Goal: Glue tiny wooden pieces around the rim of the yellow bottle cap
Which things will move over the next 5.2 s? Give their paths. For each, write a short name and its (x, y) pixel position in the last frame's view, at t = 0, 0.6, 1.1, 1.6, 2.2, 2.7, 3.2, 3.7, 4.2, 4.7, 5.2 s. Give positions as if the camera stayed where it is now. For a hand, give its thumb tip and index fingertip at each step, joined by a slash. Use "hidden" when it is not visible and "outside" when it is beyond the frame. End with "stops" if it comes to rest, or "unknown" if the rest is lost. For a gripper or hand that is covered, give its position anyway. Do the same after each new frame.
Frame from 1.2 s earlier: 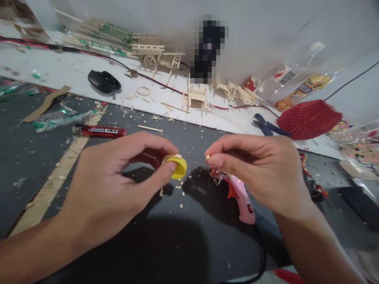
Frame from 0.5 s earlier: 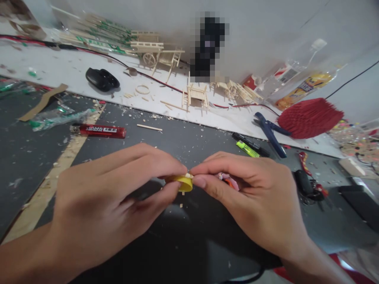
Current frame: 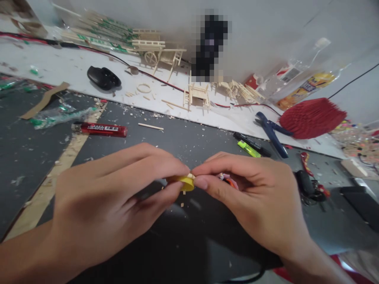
yellow bottle cap: (184, 184) (186, 184) (188, 189) (189, 192) (188, 183) (181, 173) (177, 173) (186, 192) (189, 202) stops
tiny wooden piece: (191, 175) (193, 177) (194, 181) (194, 184) (193, 173) (185, 161) (183, 162) (197, 182) (201, 193) (198, 192) (198, 193)
left hand: (175, 165)/(183, 179) (176, 164)/(185, 180) (172, 174)/(189, 181) (172, 178)/(190, 183) (177, 167)/(186, 169) (176, 163)/(184, 159) (174, 165)/(179, 155) (177, 178)/(188, 178) (173, 181)/(192, 183) (179, 181)/(193, 186) (179, 183)/(193, 192)
right hand: (188, 179)/(187, 184) (193, 181)/(195, 190) (197, 182)/(197, 193) (196, 185)/(197, 198) (199, 172)/(195, 178) (200, 193)/(221, 211) (253, 211)/(261, 236) (200, 188)/(198, 189) (200, 186)/(204, 195) (185, 207)/(200, 199) (184, 203)/(199, 198)

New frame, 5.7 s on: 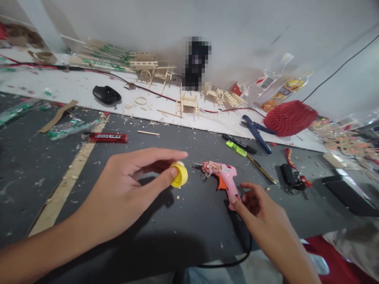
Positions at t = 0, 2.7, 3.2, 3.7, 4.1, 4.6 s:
yellow bottle cap: (179, 174) hidden hidden (162, 152) (168, 157) (170, 160)
pink hot glue gun: (225, 177) hidden hidden (225, 165) stops

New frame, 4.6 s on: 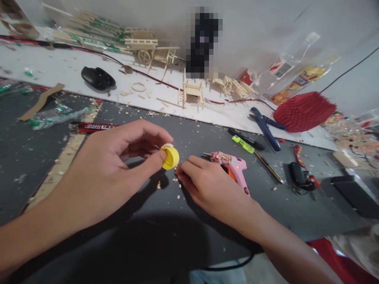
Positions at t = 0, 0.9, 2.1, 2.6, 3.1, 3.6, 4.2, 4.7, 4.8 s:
yellow bottle cap: (170, 157) (179, 180) (181, 182) (182, 185) (183, 184) (183, 186) (183, 187) (182, 184) (181, 183)
tiny wooden piece: hidden (200, 193) (187, 180) (187, 181) (189, 179) (187, 180) (186, 180) (189, 176) (188, 174)
left hand: (168, 150)/(171, 150) (165, 166)/(174, 175) (168, 167)/(179, 182) (164, 169)/(178, 184) (163, 173)/(177, 179) (169, 176)/(180, 181) (167, 174)/(178, 184) (182, 175)/(182, 177) (180, 175)/(183, 177)
right hand: (182, 174)/(181, 181) (197, 197)/(203, 200) (178, 185)/(186, 188) (177, 187)/(187, 190) (185, 180)/(190, 181) (187, 179)/(189, 191) (187, 177)/(186, 190) (191, 168)/(188, 173) (189, 170)/(187, 177)

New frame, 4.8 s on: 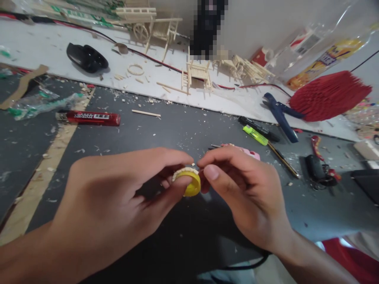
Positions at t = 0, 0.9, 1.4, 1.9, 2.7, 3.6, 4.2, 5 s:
yellow bottle cap: (189, 182) (192, 192) (189, 184) (193, 201) (226, 187) (228, 113) (183, 126) (183, 128)
tiny wooden piece: (197, 171) (197, 179) (199, 175) (207, 192) hidden hidden hidden hidden
left hand: (187, 172)/(190, 174) (188, 175)/(194, 188) (196, 181)/(195, 176) (200, 188)/(204, 184) (139, 97)/(165, 106) outside (84, 31)/(85, 37) (180, 127)/(171, 113)
right hand: (198, 166)/(196, 175) (182, 187)/(199, 189) (201, 163)/(222, 188) (186, 219)/(195, 199) (232, 170)/(229, 164) (225, 112)/(225, 109) (182, 129)/(172, 127) (159, 143)/(168, 124)

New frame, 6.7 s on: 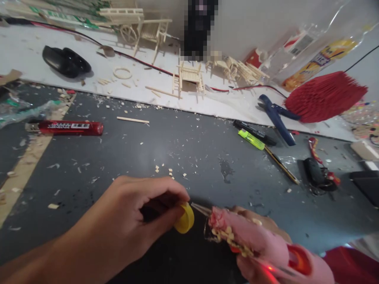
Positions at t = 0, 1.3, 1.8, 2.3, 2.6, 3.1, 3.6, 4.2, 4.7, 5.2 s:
yellow bottle cap: (184, 218) (185, 219) (184, 217) (184, 217) (169, 182) (157, 161) (161, 171) (171, 199) (171, 218) (172, 223)
pink hot glue gun: (264, 245) hidden hidden hidden (259, 184) (249, 177) stops
tiny wooden piece: hidden hidden hidden hidden hidden (175, 208) (175, 208) (202, 210) (185, 208) (182, 212)
left hand: (187, 205)/(187, 216) (183, 204)/(190, 214) (184, 207)/(191, 212) (180, 202)/(188, 208) (166, 172)/(169, 168) (157, 151)/(153, 149) (161, 162)/(159, 161) (165, 182)/(169, 188) (166, 202)/(171, 218) (164, 204)/(173, 222)

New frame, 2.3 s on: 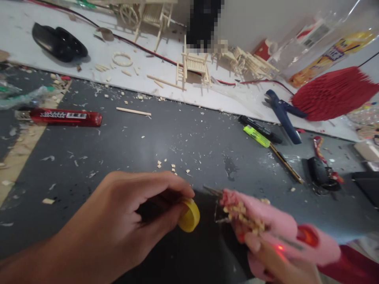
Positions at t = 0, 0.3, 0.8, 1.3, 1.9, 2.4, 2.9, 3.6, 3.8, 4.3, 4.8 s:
yellow bottle cap: (189, 215) (173, 179) (161, 155) (166, 166) (177, 198) (178, 220) (179, 225) (181, 226) (181, 227) (181, 230) (175, 215)
pink hot glue gun: hidden (268, 183) (263, 177) stops
tiny wooden piece: hidden hidden (178, 205) (178, 205) (211, 210) (194, 209) (191, 213) (193, 211) (191, 210) (191, 208) (191, 202)
left hand: (184, 199)/(193, 207) (170, 167)/(173, 164) (161, 145)/(157, 143) (167, 157)/(164, 156) (170, 179)/(175, 186) (173, 201)/(178, 220) (170, 203)/(180, 223) (161, 199)/(179, 223) (159, 201)/(175, 228) (164, 205)/(179, 226) (168, 200)/(178, 209)

